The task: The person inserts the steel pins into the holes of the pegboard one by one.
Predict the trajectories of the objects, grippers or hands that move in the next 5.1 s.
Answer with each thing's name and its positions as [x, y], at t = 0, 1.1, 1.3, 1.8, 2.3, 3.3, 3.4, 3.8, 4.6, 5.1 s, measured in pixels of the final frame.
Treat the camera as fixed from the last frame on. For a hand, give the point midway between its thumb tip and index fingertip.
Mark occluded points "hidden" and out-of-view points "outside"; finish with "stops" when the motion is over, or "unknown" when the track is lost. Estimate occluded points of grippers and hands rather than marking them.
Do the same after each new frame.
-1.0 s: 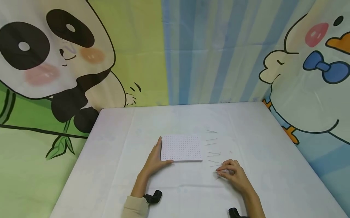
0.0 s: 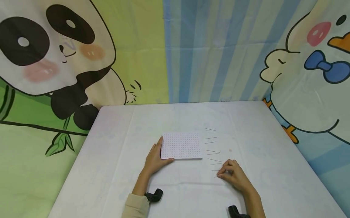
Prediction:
thin steel pin: [218, 176] [207, 139] [204, 136] [191, 129] [189, 133] stops
right hand: [217, 177] [207, 141] [203, 136] [191, 128] [189, 131] [187, 131] [187, 131] [190, 128] [212, 146] [215, 169]

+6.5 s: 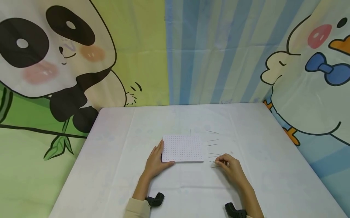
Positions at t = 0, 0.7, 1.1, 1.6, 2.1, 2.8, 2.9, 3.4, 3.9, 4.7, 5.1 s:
thin steel pin: [215, 162] [200, 138] [193, 134] [191, 137] stops
right hand: [215, 163] [200, 137] [192, 133] [190, 135] [190, 135] [193, 136] [195, 137] [212, 157] [214, 168] [213, 169] [213, 165]

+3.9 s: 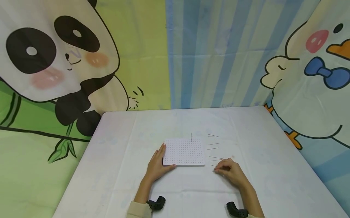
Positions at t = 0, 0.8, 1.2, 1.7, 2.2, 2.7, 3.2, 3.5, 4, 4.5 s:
thin steel pin: [215, 170] [215, 171] [215, 168] [205, 148] [193, 141] stops
right hand: [215, 171] [215, 172] [214, 168] [204, 149] [193, 140] [192, 139] [191, 140] [191, 140] [191, 141] [195, 141]

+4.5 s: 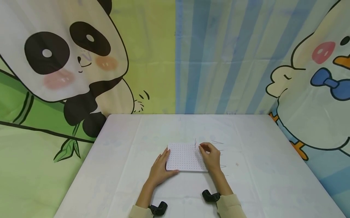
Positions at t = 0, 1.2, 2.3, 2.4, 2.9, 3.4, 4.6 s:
thin steel pin: [225, 175] [219, 175] [219, 174] [218, 170] [205, 150] [197, 147] [196, 148]
right hand: [199, 147] [218, 175] [217, 173] [217, 170] [204, 150] [196, 146] [195, 148]

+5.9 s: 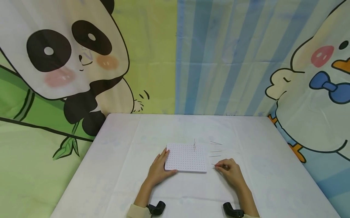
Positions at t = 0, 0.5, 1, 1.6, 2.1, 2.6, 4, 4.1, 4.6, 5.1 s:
thin steel pin: [216, 168] [216, 168] [216, 168] [216, 159] [203, 149] [197, 149] stops
right hand: [215, 168] [215, 169] [215, 169] [216, 160] [202, 149] [197, 148] [194, 151] [194, 151] [195, 152] [198, 153]

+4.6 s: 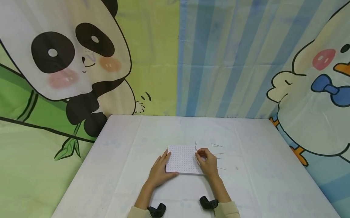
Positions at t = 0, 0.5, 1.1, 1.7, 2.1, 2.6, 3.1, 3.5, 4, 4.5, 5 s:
thin steel pin: [221, 168] hidden hidden [215, 165] [215, 165] [214, 161] [211, 153] [202, 152] [198, 152] [196, 153] [195, 154]
right hand: [196, 154] [200, 155] [215, 163] [215, 168] [215, 168] [214, 163] [209, 154] [201, 153] [198, 152] [196, 154] [195, 155]

